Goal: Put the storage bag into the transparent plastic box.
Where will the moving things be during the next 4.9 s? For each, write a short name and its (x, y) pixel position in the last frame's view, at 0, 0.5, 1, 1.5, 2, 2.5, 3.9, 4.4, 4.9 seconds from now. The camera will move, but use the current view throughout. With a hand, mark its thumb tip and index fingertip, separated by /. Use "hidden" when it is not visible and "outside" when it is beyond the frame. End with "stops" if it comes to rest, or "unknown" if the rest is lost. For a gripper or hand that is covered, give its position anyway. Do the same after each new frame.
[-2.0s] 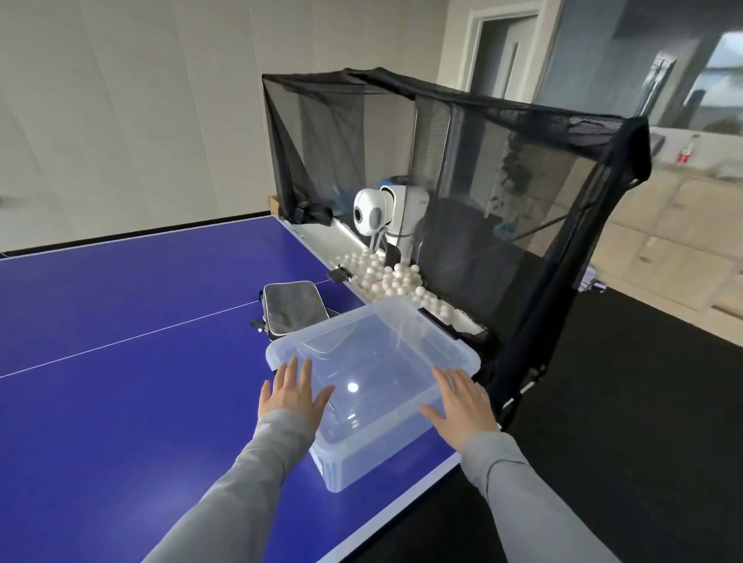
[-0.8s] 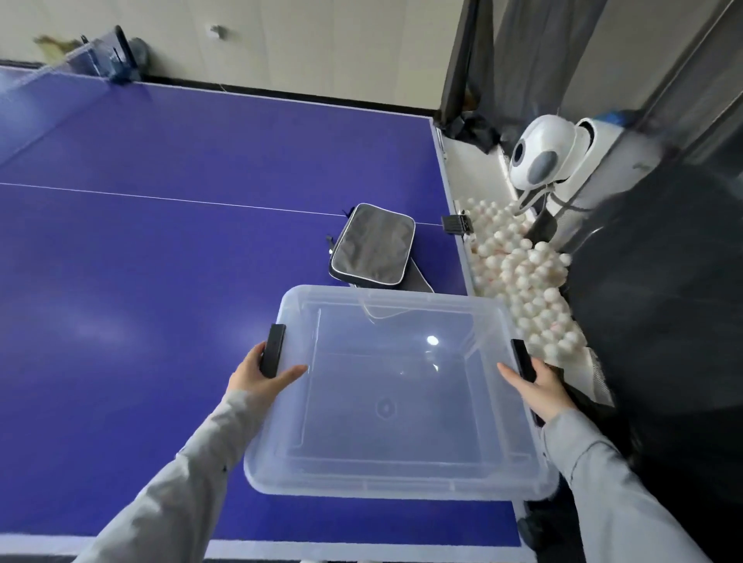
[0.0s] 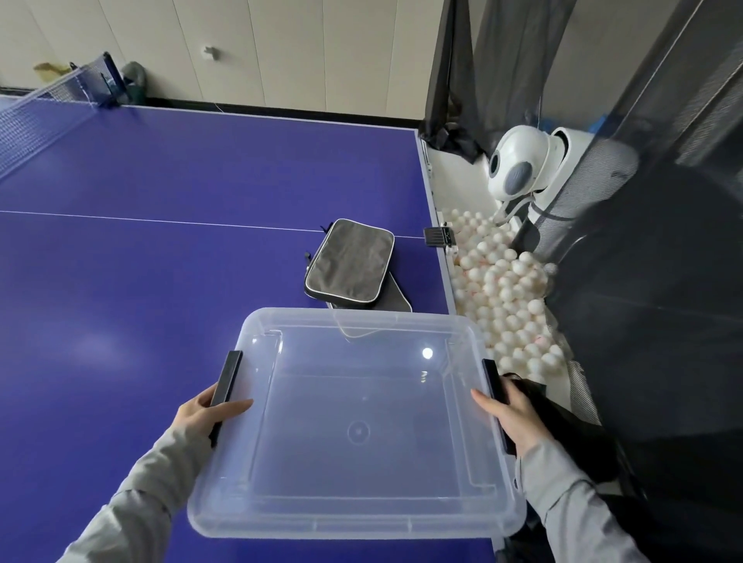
transparent plastic box lid: (360, 418) (360, 417) (365, 418) (364, 417) (316, 312) (171, 248) (193, 287) (203, 285) (203, 285)
left hand: (255, 411)/(250, 388) (243, 405)/(237, 378) (249, 421)/(221, 395) (253, 440)/(224, 394) (200, 340)/(166, 303) (59, 261)/(37, 236) (122, 298)/(106, 286) (45, 356)/(25, 326) outside
right hand: (472, 392)/(473, 377) (480, 389)/(489, 377) (482, 425)/(498, 401) (474, 432)/(495, 404) (425, 325)/(456, 301) (269, 257)/(298, 253) (247, 299)/(278, 291) (162, 343)/(196, 314) outside/(25, 355)

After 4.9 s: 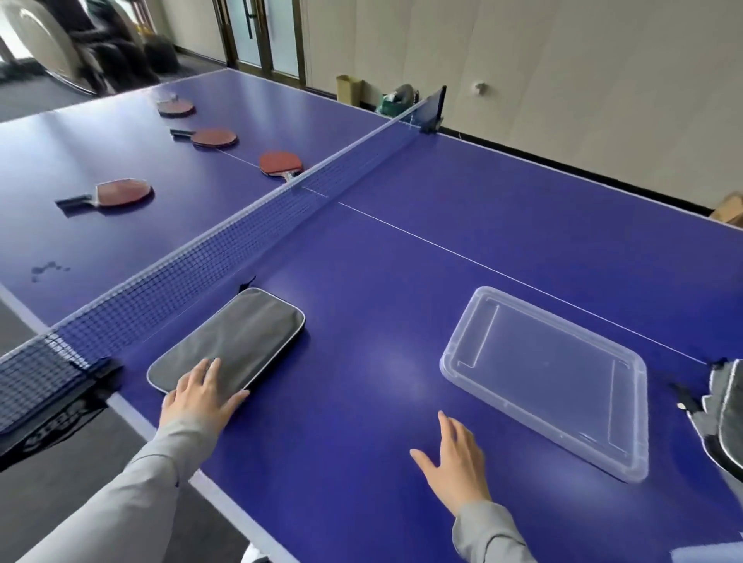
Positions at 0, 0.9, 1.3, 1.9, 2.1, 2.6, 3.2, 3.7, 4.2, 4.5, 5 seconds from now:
gray storage bag with white piping: (232, 342) (230, 351) (240, 327) (343, 322) (415, 377) outside outside outside outside outside outside
left hand: (249, 387)/(216, 355) (223, 336)/(211, 330) (221, 315)/(227, 313) (326, 329)/(326, 315) (384, 399)/(395, 378) outside outside outside outside outside outside
right hand: (413, 440)/(443, 403) (250, 355)/(269, 355) (270, 334)/(296, 327) (391, 383)/(443, 385) (447, 502)/(499, 479) unknown

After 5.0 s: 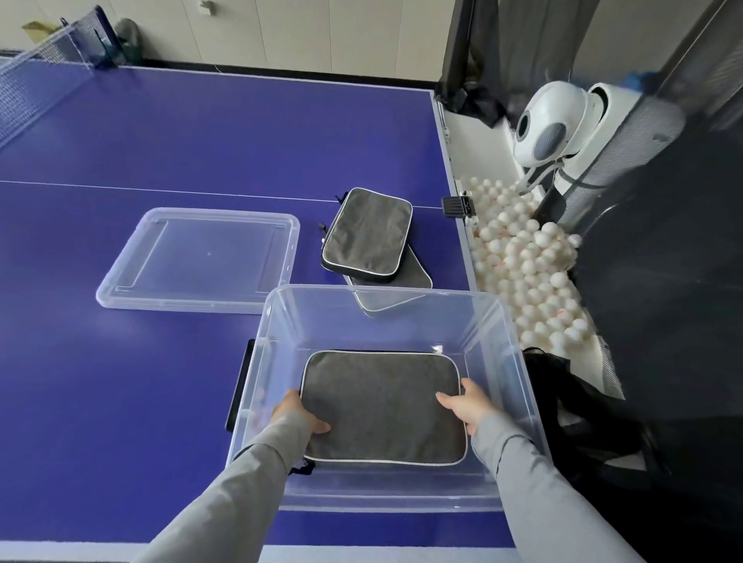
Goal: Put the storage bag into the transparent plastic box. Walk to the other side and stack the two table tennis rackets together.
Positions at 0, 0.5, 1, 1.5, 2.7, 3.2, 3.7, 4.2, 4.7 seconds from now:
left hand: (329, 428)/(306, 404) (331, 427)/(304, 406) (352, 367)/(334, 325) (258, 327)/(224, 292) outside outside outside outside outside
right hand: (432, 398)/(450, 391) (433, 400)/(447, 395) (441, 342)/(456, 321) (345, 309)/(355, 279) outside outside outside outside outside

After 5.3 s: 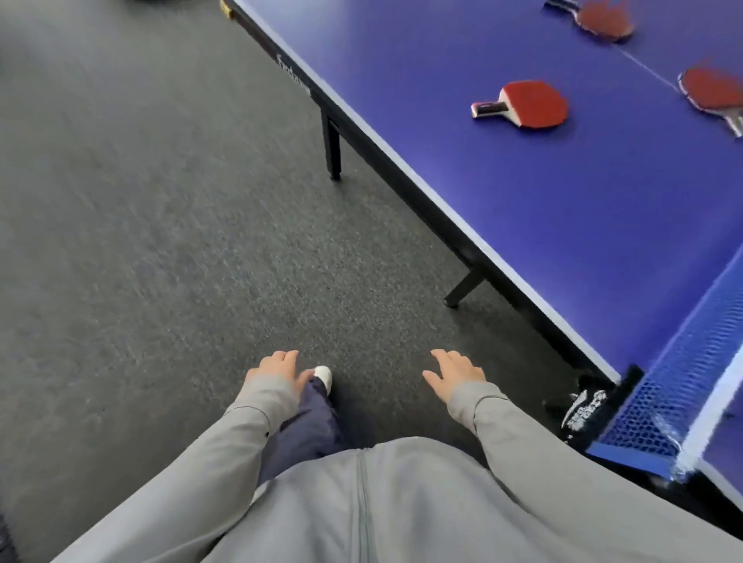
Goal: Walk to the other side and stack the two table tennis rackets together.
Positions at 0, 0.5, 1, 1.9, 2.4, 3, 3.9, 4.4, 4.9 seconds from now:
red racket with gray-black handle: (714, 93) (714, 93) (714, 93) (714, 93) (714, 93) (711, 89) (640, 159) (601, 166) (575, 155)
red racket with red-black handle: (531, 104) (531, 104) (531, 104) (531, 104) (531, 104) (531, 104) (531, 104) (531, 102) (517, 147)
left hand: (312, 366)/(296, 349) (361, 250)/(359, 231) (483, 203)/(485, 177) (605, 150)/(603, 131) (595, 162)/(593, 143) (592, 164)/(592, 143) (495, 119)/(493, 86) (497, 112)/(494, 104) (492, 169)/(488, 161)
right hand: (425, 369)/(434, 352) (435, 298)/(454, 290) (532, 254)/(551, 251) (650, 165)/(666, 166) (721, 123)/outside (717, 119)/(734, 124) (612, 197)/(618, 210) (563, 205)/(570, 219) (536, 189)/(543, 201)

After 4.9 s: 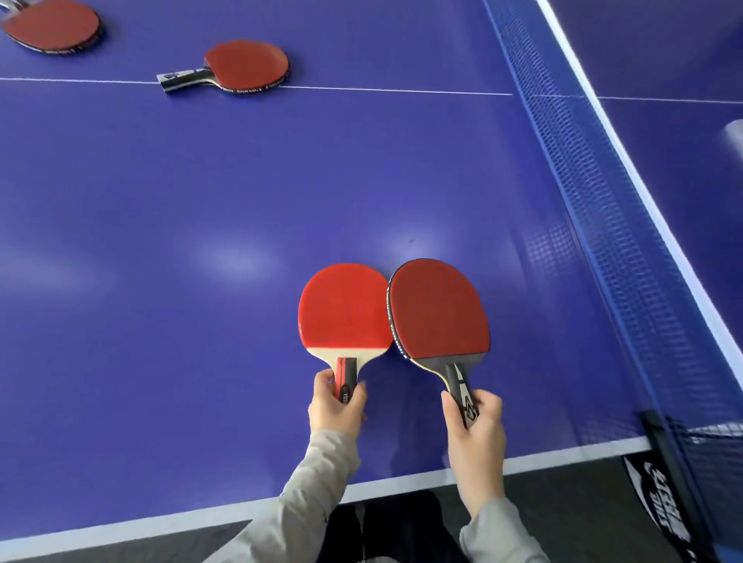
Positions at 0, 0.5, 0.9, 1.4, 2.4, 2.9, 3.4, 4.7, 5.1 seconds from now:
red racket with gray-black handle: (439, 318) (372, 302) (360, 301) (354, 297) outside outside outside outside (690, 284)
red racket with red-black handle: (346, 316) (318, 307) (312, 308) (303, 315) hidden hidden hidden hidden hidden
left hand: (360, 383)/(346, 377) (370, 395)/(365, 363) (361, 364)/(369, 368) (351, 362)/(344, 361) outside outside outside outside (728, 338)/(688, 336)
right hand: (446, 393)/(463, 394) (379, 375)/(394, 370) (352, 388)/(372, 372) (444, 439)/(457, 415) outside outside outside outside outside

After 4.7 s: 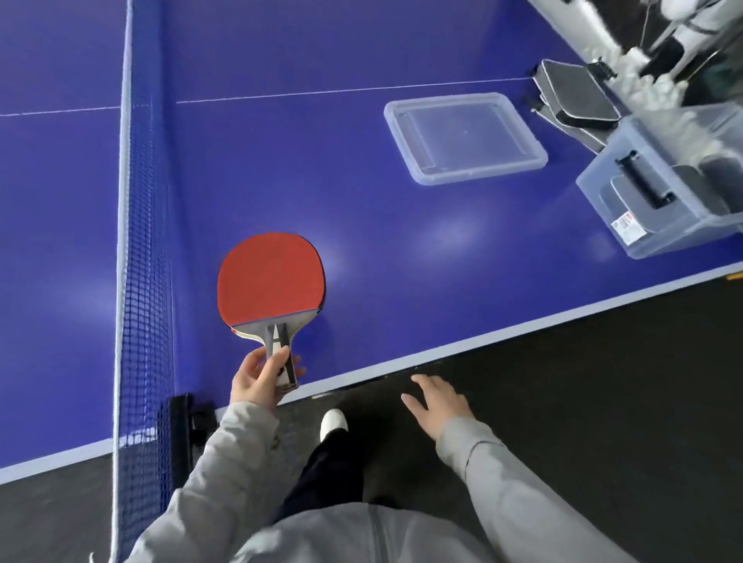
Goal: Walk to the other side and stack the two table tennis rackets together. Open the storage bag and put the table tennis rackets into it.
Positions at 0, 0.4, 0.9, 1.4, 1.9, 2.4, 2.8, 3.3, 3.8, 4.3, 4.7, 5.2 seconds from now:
red racket with gray-black handle: (272, 286) (233, 261) (220, 262) (219, 265) (219, 266) (222, 270) (222, 270) hidden hidden hidden hidden hidden
left hand: (283, 348)/(283, 349) (248, 308)/(244, 313) (231, 311)/(227, 313) (229, 315)/(224, 318) (239, 320)/(213, 324) (341, 316)/(317, 277) (435, 280)/(421, 244) (605, 272)/(579, 236) (679, 195)/(649, 163) (672, 129)/(639, 107) (653, 121)/(616, 110) (635, 112)/(611, 129)
right hand: (404, 391)/(413, 373) (375, 323)/(382, 299) (353, 299)/(360, 266) (353, 302)/(359, 268) (354, 302)/(359, 268) (385, 292)/(398, 262) (485, 291)/(503, 264) (682, 315)/(703, 288) outside outside (711, 109)/(712, 95) (625, 94)/(625, 101)

